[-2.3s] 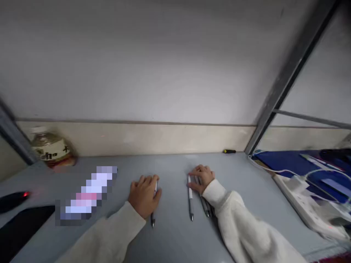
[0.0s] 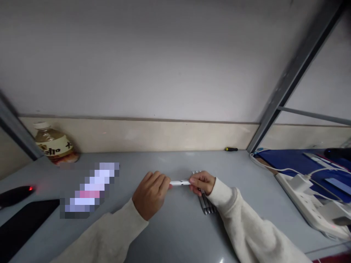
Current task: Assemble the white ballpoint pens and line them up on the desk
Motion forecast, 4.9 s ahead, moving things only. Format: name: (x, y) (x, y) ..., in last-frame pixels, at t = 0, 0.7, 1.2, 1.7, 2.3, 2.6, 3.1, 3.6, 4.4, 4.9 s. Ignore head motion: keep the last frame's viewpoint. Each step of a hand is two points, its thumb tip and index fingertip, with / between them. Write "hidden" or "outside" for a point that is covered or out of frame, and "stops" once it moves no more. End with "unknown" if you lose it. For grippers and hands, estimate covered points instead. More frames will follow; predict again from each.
white ballpoint pen with grey grip: (172, 183) (171, 179) (171, 180) (171, 180) (172, 180) (175, 179) (177, 174) (172, 179) stops
left hand: (170, 181)/(166, 190) (168, 181)/(168, 185) (169, 181)/(169, 186) (168, 181)/(169, 186) (169, 182)/(170, 186) (168, 181)/(173, 180) (164, 178)/(170, 177) (168, 181)/(169, 185) stops
right hand: (188, 179)/(192, 192) (186, 178)/(187, 175) (185, 181)/(186, 179) (186, 177)/(190, 184) (187, 179)/(185, 179) (193, 181)/(189, 176) (194, 175)/(191, 171) (186, 180)/(185, 175) (186, 181)/(186, 181) (187, 178)/(189, 184)

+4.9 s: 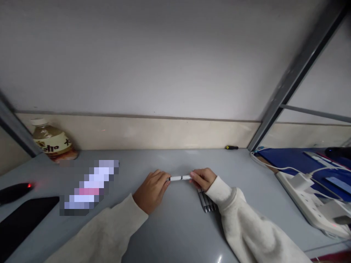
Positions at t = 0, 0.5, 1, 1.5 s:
left hand: (169, 180)/(171, 183) (169, 180)/(171, 184) (168, 180)/(171, 184) (168, 181)/(167, 189)

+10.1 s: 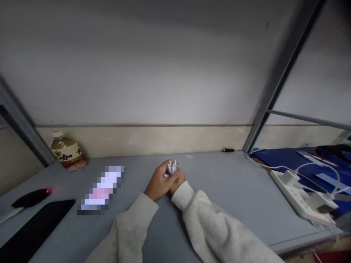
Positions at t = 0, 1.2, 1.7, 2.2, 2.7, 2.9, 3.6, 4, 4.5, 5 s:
bunch of white ballpoint pens: (172, 171) (161, 194) (161, 197) (157, 200) (157, 209) stops
white ballpoint pen with grey grip: hidden (171, 195) (172, 195) (176, 184) (175, 173) (173, 176) (174, 179) stops
left hand: (180, 171)/(179, 167) (165, 170)/(162, 181) (167, 176)/(172, 172) (164, 181)/(170, 174) (171, 177)/(173, 174) (172, 177)/(171, 181) (172, 177)/(171, 185) (170, 176)/(170, 184) (173, 179)/(172, 184) (173, 180)/(173, 184)
right hand: (162, 174)/(161, 174) (162, 187)/(165, 181) (165, 188)/(166, 182) (173, 170)/(176, 172) (184, 171)/(186, 169) (183, 175)/(183, 175) (184, 179)/(183, 182) (183, 179)/(185, 184) (183, 180)/(183, 181) (183, 182)/(182, 176)

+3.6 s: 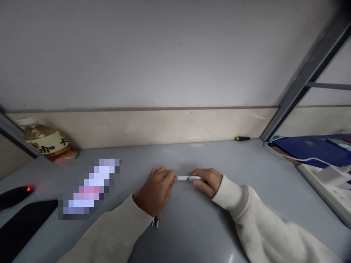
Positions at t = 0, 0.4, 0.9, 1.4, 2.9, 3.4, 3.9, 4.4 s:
left hand: (175, 177)/(175, 186) (173, 175)/(173, 184) (176, 178)/(175, 183) (177, 179)/(176, 184) (173, 178)/(182, 177) (178, 181)/(181, 186) (174, 177)/(178, 180) (173, 176)/(177, 179)
right hand: (191, 180)/(189, 182) (190, 178)/(192, 183) (190, 179)/(189, 179) (190, 181)/(188, 172) (194, 175)/(190, 174) (188, 185)/(184, 180) (191, 176)/(191, 180) (191, 175)/(193, 176)

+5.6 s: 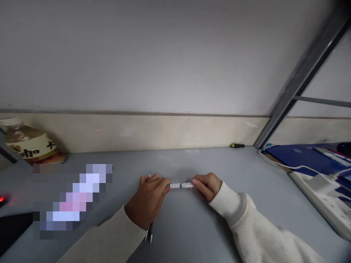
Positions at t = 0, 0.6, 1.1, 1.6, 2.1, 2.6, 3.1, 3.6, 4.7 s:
white ballpoint pen with grey grip: (172, 186) (178, 186) (211, 184) (218, 187) (218, 187) (213, 195) (213, 199) (224, 210) (224, 210)
white ballpoint pen with grey grip: hidden hidden hidden hidden hidden hidden (158, 208) (165, 209) (177, 188)
left hand: (168, 186)/(170, 193) (172, 187)/(174, 194) (171, 187)/(169, 188) (164, 188)/(161, 195) (162, 187)/(159, 194) (165, 190)/(165, 197) (166, 194)/(169, 192) (170, 193)/(175, 190) (171, 186)/(167, 199)
right hand: (189, 181)/(190, 192) (192, 178)/(187, 178) (219, 151)/(214, 167) (216, 156)/(218, 173) (211, 152)/(211, 164) (198, 178)/(199, 176) (204, 180)/(200, 176) (198, 179)/(194, 173) (193, 184)/(198, 197)

